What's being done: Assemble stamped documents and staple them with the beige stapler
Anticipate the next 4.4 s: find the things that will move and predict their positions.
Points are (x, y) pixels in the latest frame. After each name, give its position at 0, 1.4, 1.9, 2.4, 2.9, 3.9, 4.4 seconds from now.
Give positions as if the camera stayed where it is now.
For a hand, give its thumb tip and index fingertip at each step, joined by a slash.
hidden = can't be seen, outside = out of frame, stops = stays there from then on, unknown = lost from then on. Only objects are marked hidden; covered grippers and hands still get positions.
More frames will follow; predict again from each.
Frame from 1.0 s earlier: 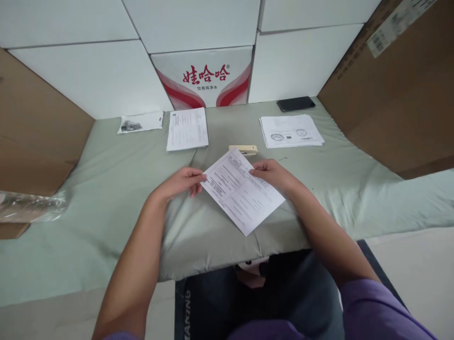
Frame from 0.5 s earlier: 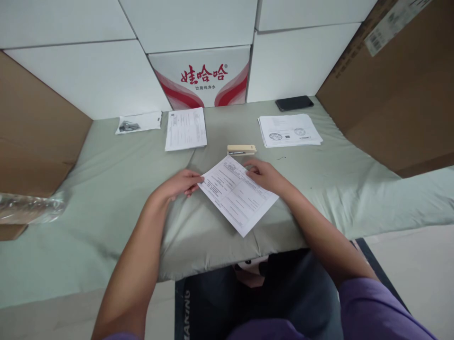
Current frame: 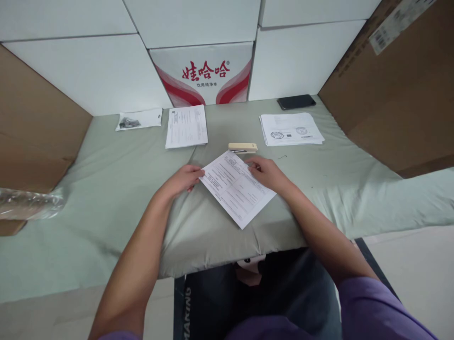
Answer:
right hand: (251, 168)/(243, 166) (237, 140)/(235, 140) (228, 133)/(224, 135) (226, 135)/(223, 137) (225, 136)/(223, 139) (230, 137)/(224, 130) (228, 135)/(225, 131)

